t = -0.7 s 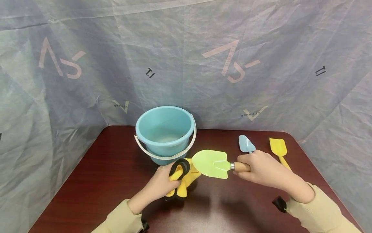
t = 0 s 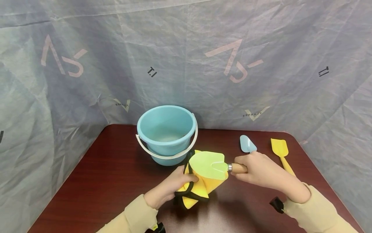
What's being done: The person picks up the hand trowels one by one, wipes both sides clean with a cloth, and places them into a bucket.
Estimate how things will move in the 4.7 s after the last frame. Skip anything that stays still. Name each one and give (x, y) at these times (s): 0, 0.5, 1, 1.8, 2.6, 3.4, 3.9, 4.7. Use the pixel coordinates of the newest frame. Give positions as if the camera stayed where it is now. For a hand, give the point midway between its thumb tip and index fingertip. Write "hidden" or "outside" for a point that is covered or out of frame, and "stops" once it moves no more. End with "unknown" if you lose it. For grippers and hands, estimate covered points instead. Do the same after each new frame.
yellow cloth with black trim: (200, 183) (198, 183) (197, 182) (193, 180) (187, 175) (175, 172) (167, 171) (158, 174)
left hand: (199, 178) (201, 176) (202, 175) (197, 175) (188, 173) (172, 172) (163, 172) (153, 174)
right hand: (242, 173) (242, 173) (243, 173) (244, 173) (245, 173) (248, 171) (249, 171) (252, 173)

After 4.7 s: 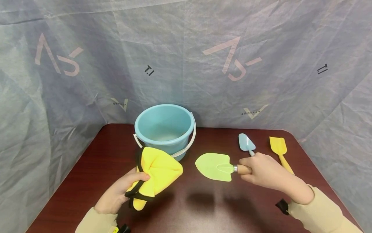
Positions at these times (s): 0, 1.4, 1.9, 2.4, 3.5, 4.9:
green trowel with wooden handle: (221, 168) (213, 164) (211, 164) (211, 165) (213, 167) (217, 169)
yellow cloth with black trim: (156, 174) (194, 178) (194, 178) (195, 178) (187, 175) (170, 174)
left hand: (151, 174) (198, 171) unknown
right hand: (250, 172) (241, 168) (237, 168) (238, 169) (241, 172) (245, 174)

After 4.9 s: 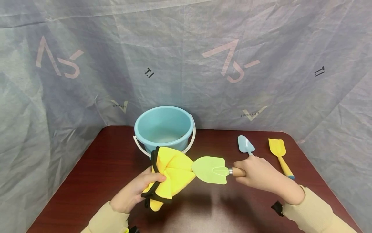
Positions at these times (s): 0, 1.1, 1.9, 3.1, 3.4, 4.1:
green trowel with wooden handle: (217, 170) (218, 168) (216, 165) (213, 165) stops
yellow cloth with black trim: (170, 175) (159, 178) (180, 179) (196, 180) (200, 180) (195, 178)
left hand: (167, 177) (157, 179) (181, 180) unknown

